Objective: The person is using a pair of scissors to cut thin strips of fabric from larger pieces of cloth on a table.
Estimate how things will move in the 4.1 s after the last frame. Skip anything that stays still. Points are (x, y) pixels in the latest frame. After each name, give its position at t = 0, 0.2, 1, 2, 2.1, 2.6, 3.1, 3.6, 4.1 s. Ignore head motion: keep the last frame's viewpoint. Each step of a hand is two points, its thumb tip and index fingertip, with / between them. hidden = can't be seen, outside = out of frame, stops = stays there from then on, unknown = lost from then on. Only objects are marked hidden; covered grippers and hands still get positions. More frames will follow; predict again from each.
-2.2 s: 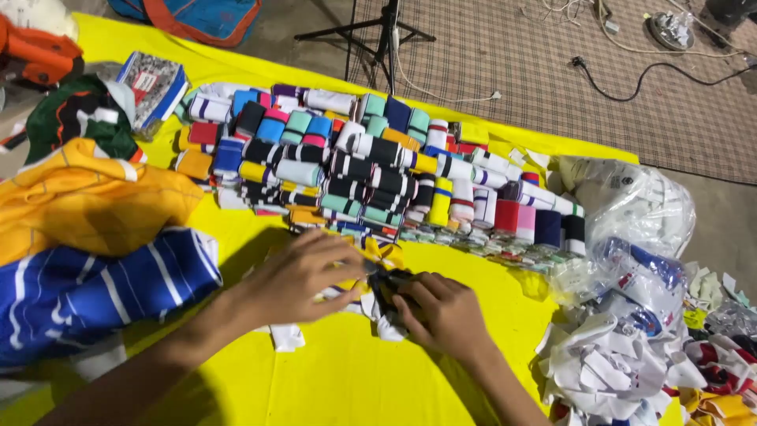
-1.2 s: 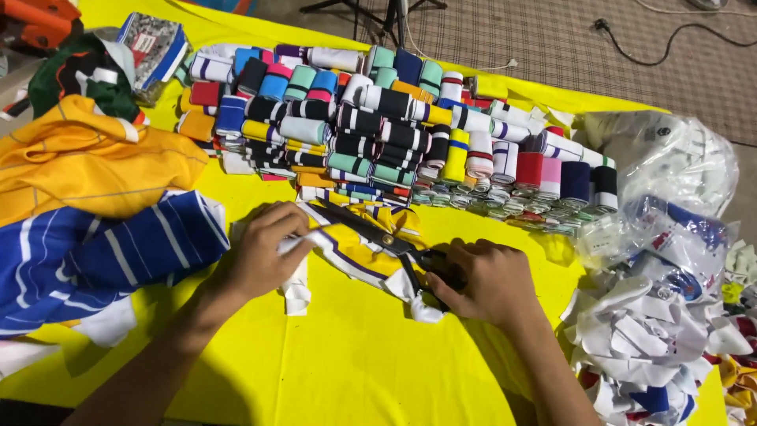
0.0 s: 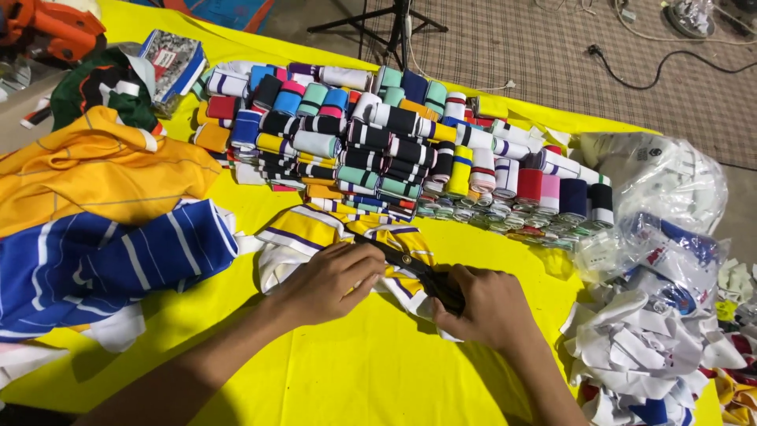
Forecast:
large black scissors: (409, 262) (415, 271) (446, 237) (414, 250) (426, 246) (426, 245) (409, 246) (405, 242) (405, 249)
yellow, white and purple striped fabric strip: (343, 246) (344, 246) (343, 247) (329, 243) (337, 242) (330, 242) (324, 244) stops
left hand: (380, 278)/(382, 279) (373, 281)/(377, 277) (353, 298)/(376, 289) (355, 271)/(368, 258) (339, 250)/(352, 240) (351, 266)/(361, 258) (331, 270)/(354, 262) (330, 273)/(360, 262) (352, 285)/(352, 277)
right hand: (429, 310)/(452, 293) (434, 303)/(436, 295) (448, 305)/(433, 296) (423, 301)/(424, 302) (428, 300)/(431, 304) (424, 298)/(424, 299) (418, 298)/(415, 300) stops

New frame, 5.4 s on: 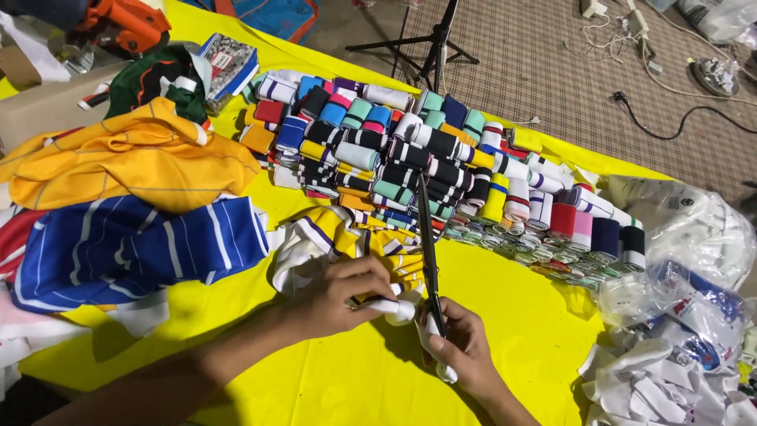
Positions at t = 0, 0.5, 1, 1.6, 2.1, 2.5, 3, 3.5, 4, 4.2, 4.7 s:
large black scissors: (431, 272) (433, 273) (453, 270) (424, 283) (441, 274) (449, 271) (499, 270) (492, 267) (444, 254) (412, 262) (474, 269)
yellow, white and purple striped fabric strip: (350, 252) (354, 255) (358, 258) (358, 257) (361, 257) (365, 266) (379, 264) (373, 274) (340, 288) (331, 304) (348, 300)
left hand: (389, 313)/(393, 295) (388, 320)/(388, 313) (405, 318)/(409, 297) (373, 265)/(369, 281) (392, 283)/(388, 281) (405, 314)/(411, 320) (402, 312)/(408, 276) (427, 328)/(444, 275) (370, 359)/(389, 344) (384, 353)/(392, 349) (373, 268)/(381, 272)
right hand: (427, 336)/(420, 328) (419, 327)/(426, 322) (427, 328)/(430, 316) (414, 338)/(420, 324) (425, 330)/(428, 318) (430, 324)/(433, 314) (467, 324)/(467, 313) (459, 332)/(460, 314) (422, 321)/(419, 301) (415, 326)/(406, 309) (471, 322)/(465, 319)

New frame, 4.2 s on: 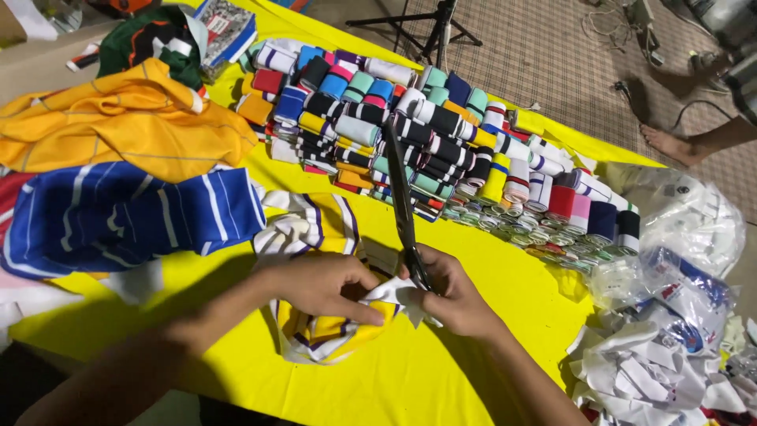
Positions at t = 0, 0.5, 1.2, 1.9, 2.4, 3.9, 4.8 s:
large black scissors: (407, 234) (469, 243) (441, 293) (455, 298) (451, 300) (439, 311) (442, 313)
yellow, white and purple striped fabric strip: (325, 275) (342, 271) (337, 272) (339, 266) (333, 274) (329, 289) (329, 289)
left hand: (378, 322)/(385, 319) (368, 240)/(376, 244) (375, 247)/(382, 236) (366, 236)/(369, 219) (371, 260)/(388, 229) (372, 284)/(397, 262) (368, 287)/(396, 262)
right hand: (409, 297)/(400, 281) (464, 294)/(458, 292) (458, 353)/(463, 338) (498, 349)/(482, 324) (492, 345)/(477, 322) (471, 341)/(474, 358) (474, 339)/(476, 361)

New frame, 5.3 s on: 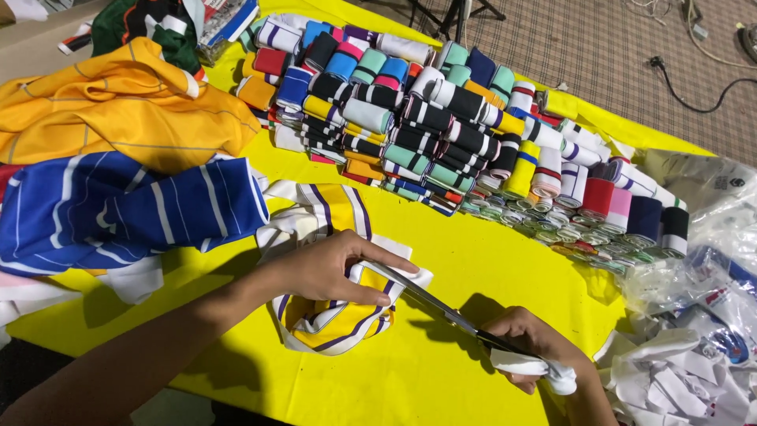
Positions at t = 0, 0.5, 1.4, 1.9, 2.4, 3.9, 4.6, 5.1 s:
right hand: (494, 356)/(495, 371) (495, 355)/(495, 372) (496, 348)/(495, 373) (496, 352)/(493, 374) (488, 364)/(497, 375) (496, 368)/(490, 371) (488, 364)/(494, 376) (492, 372)/(489, 373)

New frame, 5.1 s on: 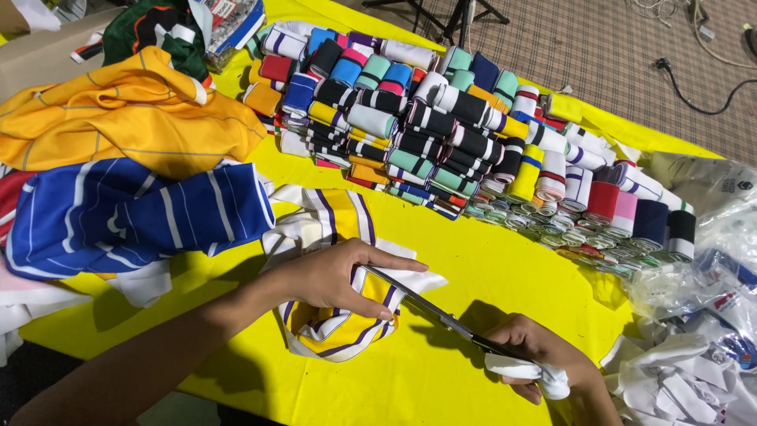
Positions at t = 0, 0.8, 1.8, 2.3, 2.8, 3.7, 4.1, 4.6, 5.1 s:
large black scissors: (454, 325) (464, 319) (463, 319) (461, 321) (458, 324) (468, 317) stops
yellow, white and purple striped fabric strip: (338, 306) (345, 295) (343, 294) (342, 296) (339, 297) (345, 283) stops
left hand: (388, 316)/(424, 268) (394, 278)/(411, 257) (395, 272)/(402, 257) (389, 282)/(395, 262) (384, 290)/(393, 276) (384, 261)/(395, 249) stops
right hand: (497, 376)/(493, 377) (504, 379)/(510, 377) (498, 367)/(507, 375) (495, 365)/(497, 378) (492, 374)/(496, 380) (499, 376)/(511, 378) (502, 370)/(511, 377) (500, 361)/(512, 376) (494, 372)/(509, 376)

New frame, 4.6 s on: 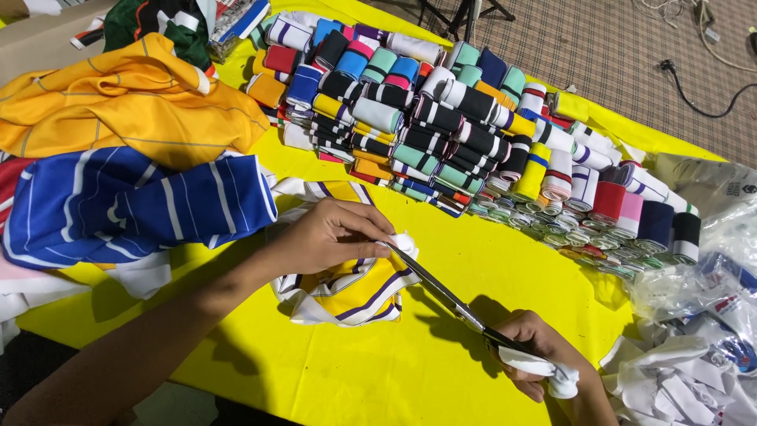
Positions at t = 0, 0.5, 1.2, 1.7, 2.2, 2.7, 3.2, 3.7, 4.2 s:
right hand: (501, 359)/(511, 373) (494, 369)/(509, 374) (489, 370)/(508, 374) (488, 367)/(506, 373) (485, 374)/(506, 374) (511, 371)/(498, 370) (502, 371)/(501, 376) (487, 374)/(502, 377) (487, 371)/(499, 375)

